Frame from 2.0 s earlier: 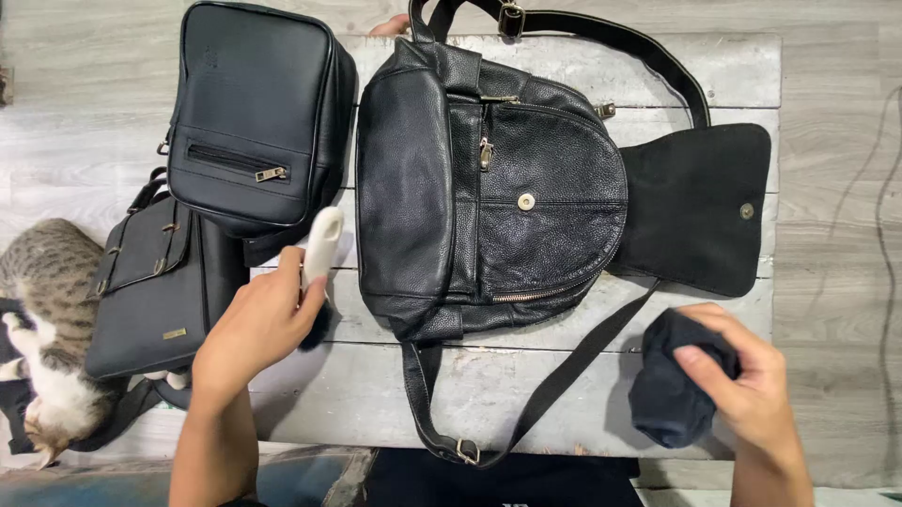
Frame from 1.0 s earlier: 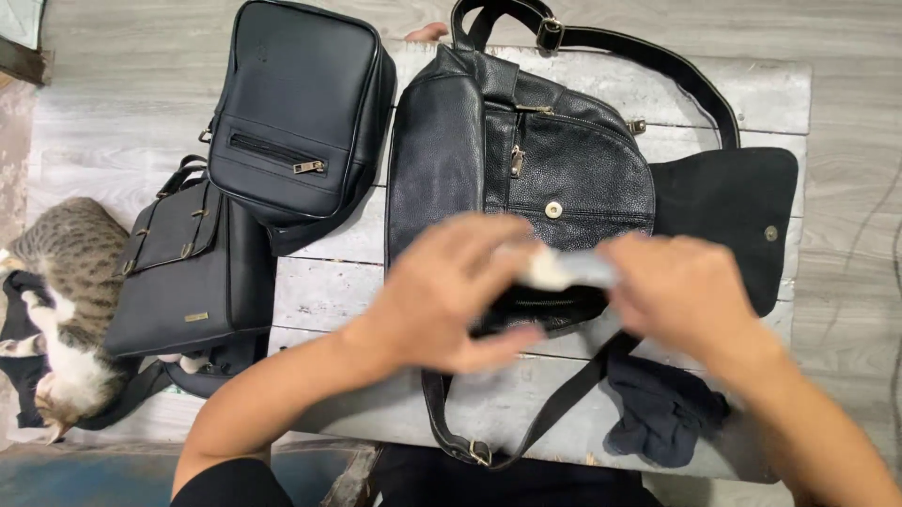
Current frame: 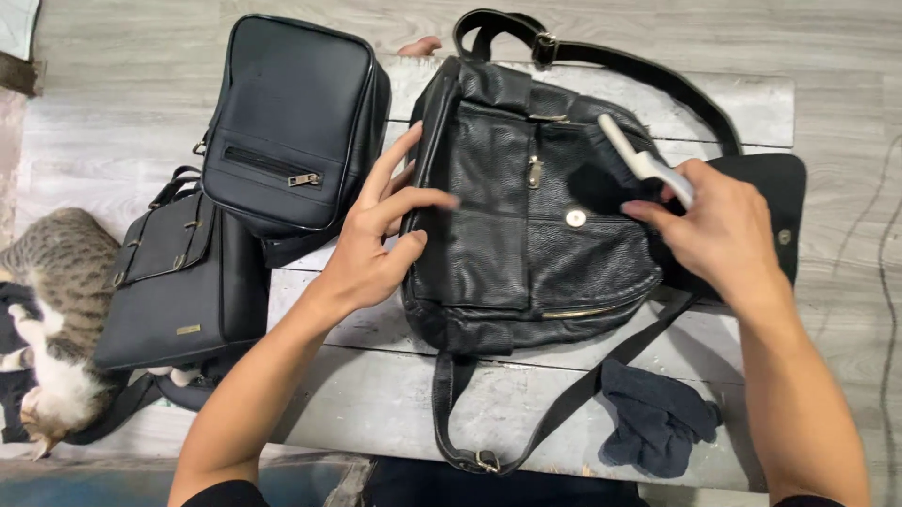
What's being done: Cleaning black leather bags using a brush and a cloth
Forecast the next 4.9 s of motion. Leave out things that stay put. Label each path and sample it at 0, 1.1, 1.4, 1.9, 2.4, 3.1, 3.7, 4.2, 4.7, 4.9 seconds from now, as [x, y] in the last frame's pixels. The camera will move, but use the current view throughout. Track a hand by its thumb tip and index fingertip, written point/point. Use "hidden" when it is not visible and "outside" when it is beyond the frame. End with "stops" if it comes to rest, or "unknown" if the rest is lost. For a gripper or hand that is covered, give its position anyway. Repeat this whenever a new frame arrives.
white brush with black bristles: [644, 163] [513, 166] [506, 271] [509, 187] [515, 230] [531, 289] [509, 273] [519, 160] [538, 206] [550, 137]
left hand: [411, 237]/[454, 206] [422, 261]/[442, 227] [424, 258]/[443, 227] [422, 255]/[439, 226] [432, 257]/[445, 226] [428, 254]/[443, 226] stops
right hand: [627, 208]/[674, 204] [520, 183]/[503, 144] [519, 283]/[496, 263] [516, 206]/[498, 170] [525, 245]/[505, 218] [546, 305]/[520, 281] [523, 286]/[500, 265] [538, 179]/[517, 143] [553, 218]/[532, 189] [557, 156]/[548, 114]

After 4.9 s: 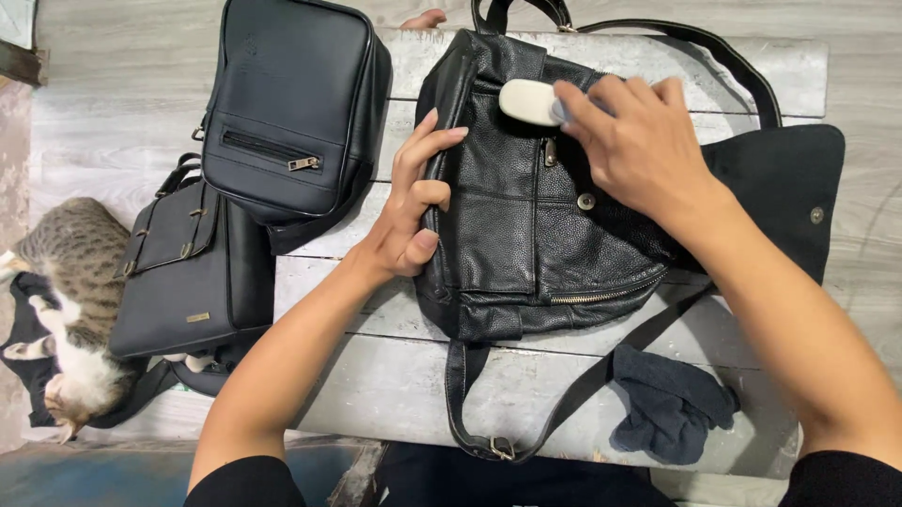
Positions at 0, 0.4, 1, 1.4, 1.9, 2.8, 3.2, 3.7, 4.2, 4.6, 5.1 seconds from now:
white brush with black bristles: [561, 110] [547, 282] [522, 274] [531, 192] [531, 129] [526, 138] [520, 262] [522, 241] [538, 198] [538, 201] [534, 145]
right hand: [569, 130]/[558, 85] [565, 297]/[532, 265] [537, 283]/[514, 256] [543, 211]/[524, 173] [543, 145]/[525, 104] [529, 155]/[518, 121] [530, 276]/[513, 253] [538, 257]/[518, 225] [544, 214]/[530, 178] [548, 215]/[533, 183] [538, 164]/[530, 124]

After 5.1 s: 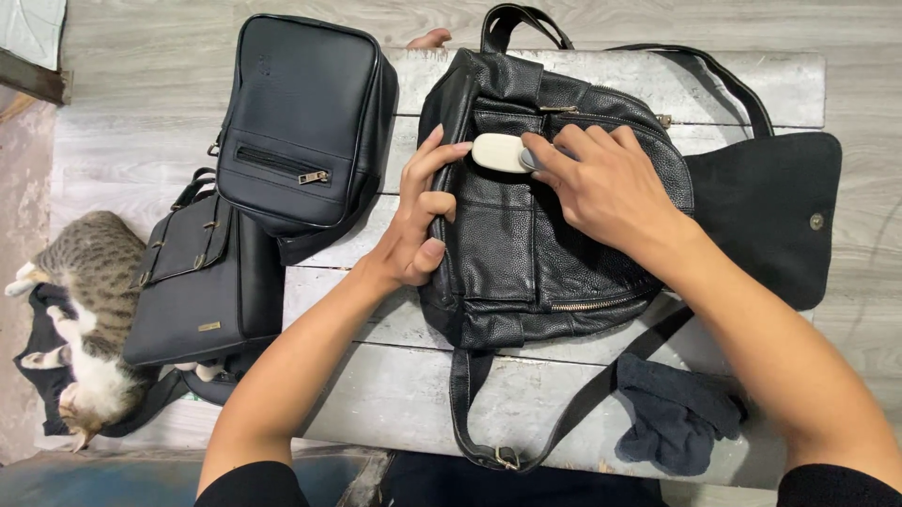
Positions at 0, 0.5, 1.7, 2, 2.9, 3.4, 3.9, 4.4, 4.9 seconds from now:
white brush with black bristles: [531, 158] [668, 151] [377, 302] [389, 302] [386, 312] stops
dark navy cloth: [676, 414] [676, 414] [657, 404] [744, 405] [519, 147] [497, 262] [491, 149] [507, 193] [513, 289]
left hand: [439, 249]/[451, 220] [446, 245]/[462, 216] [388, 248]/[378, 239] [412, 246]/[385, 238] [499, 258]/[500, 222] [465, 237]/[462, 214] stops
right hand: [537, 176]/[529, 138] [687, 151]/[655, 168] [654, 449]/[631, 379] [757, 409]/[712, 353] [518, 184]/[516, 120] [499, 288]/[483, 239] [518, 171]/[486, 117] [543, 212]/[506, 168] [537, 300]/[500, 250]

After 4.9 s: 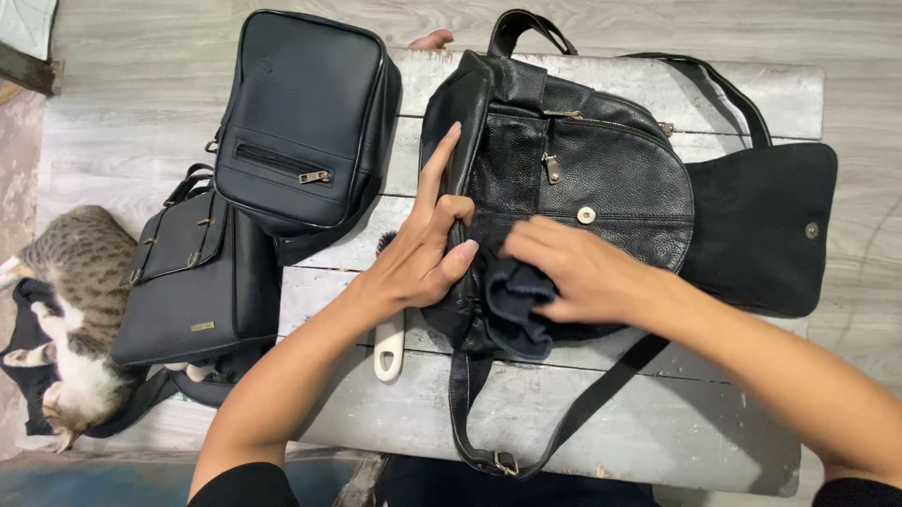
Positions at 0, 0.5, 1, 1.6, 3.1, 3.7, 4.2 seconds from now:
white brush with black bristles: [389, 315] [389, 315] [389, 315] [389, 315] [389, 315] [386, 288] [550, 390]
dark navy cloth: [516, 293] [494, 202] [511, 143] [515, 154] [691, 384] [690, 382] [681, 390]
left hand: [474, 243]/[470, 223] [479, 243]/[475, 221] [471, 242]/[464, 222] [477, 248]/[473, 223] [403, 271]/[376, 229] [390, 293]/[377, 264] [553, 416]/[586, 326]
right hand: [539, 305]/[504, 254] [503, 234]/[487, 180] [542, 156]/[515, 112] [552, 190]/[517, 131] [696, 481]/[702, 374] [660, 369]/[677, 343] [570, 491]/[544, 359]

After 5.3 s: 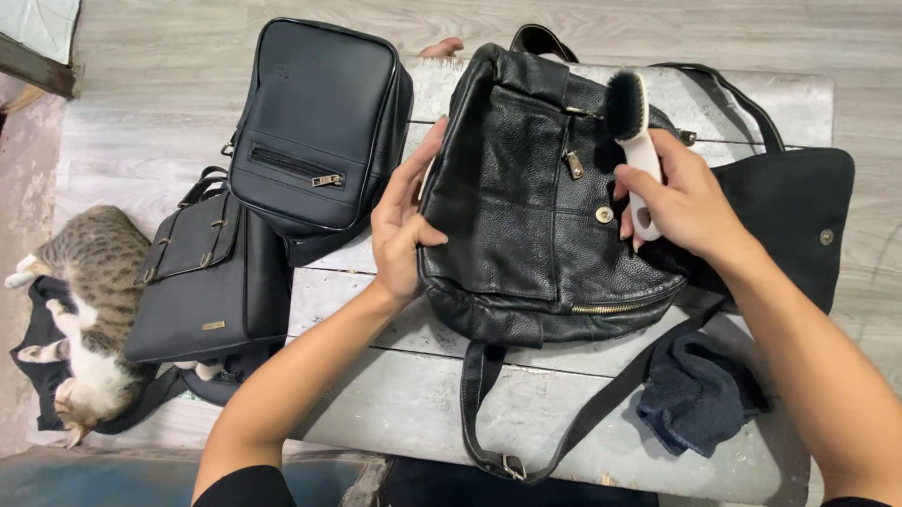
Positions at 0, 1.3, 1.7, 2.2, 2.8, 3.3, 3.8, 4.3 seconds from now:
white brush with black bristles: [638, 148] [505, 263] [511, 264] [499, 262] [493, 266] [521, 204] [490, 174] [490, 108]
left hand: [439, 235]/[436, 137] [416, 223]/[438, 169] [422, 220]/[455, 179] [414, 214]/[437, 211] [397, 212]/[428, 215] [423, 220]/[431, 165] [409, 214]/[411, 131] [414, 213]/[421, 133]
right hand: [621, 169]/[614, 146] [530, 282]/[481, 258] [530, 291]/[484, 247] [517, 289]/[475, 251] [519, 290]/[476, 268] [533, 229]/[497, 194] [515, 184]/[476, 176] [497, 131]/[489, 66]

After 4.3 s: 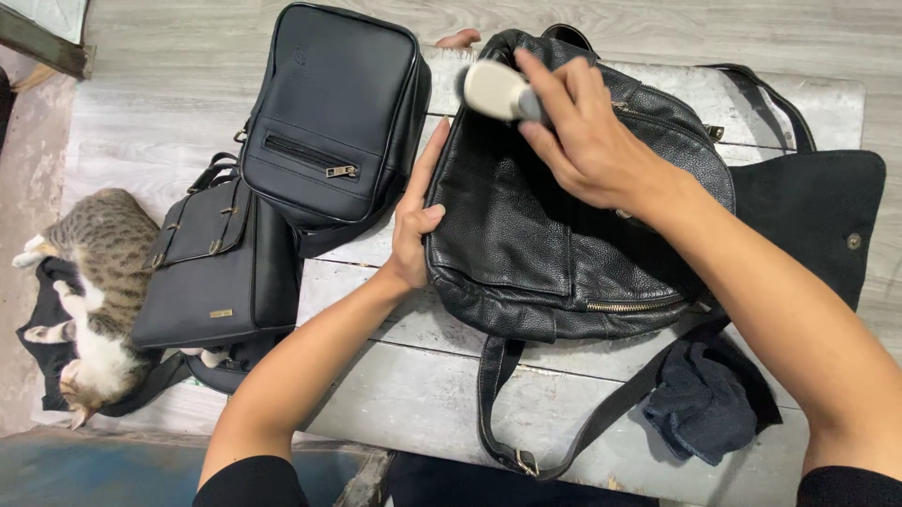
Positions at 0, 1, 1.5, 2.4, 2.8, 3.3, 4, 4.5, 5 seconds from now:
white brush with black bristles: [527, 101] [506, 152] [512, 147] [505, 179] [512, 224] [525, 241] [532, 142] [570, 77] [537, 166]
left hand: [440, 208]/[448, 125] [437, 212]/[439, 121] [440, 213]/[444, 121] [464, 288]/[439, 138] [460, 300]/[448, 150] [457, 303]/[450, 206] [453, 256]/[452, 208] [450, 261]/[452, 205] [460, 265]/[462, 209]
right hand: [526, 126]/[523, 58] [505, 166]/[489, 105] [513, 164]/[503, 98] [510, 197]/[492, 135] [521, 240]/[494, 182] [532, 255]/[503, 213] [546, 158]/[514, 110] [578, 91]/[554, 37] [547, 173]/[512, 129]

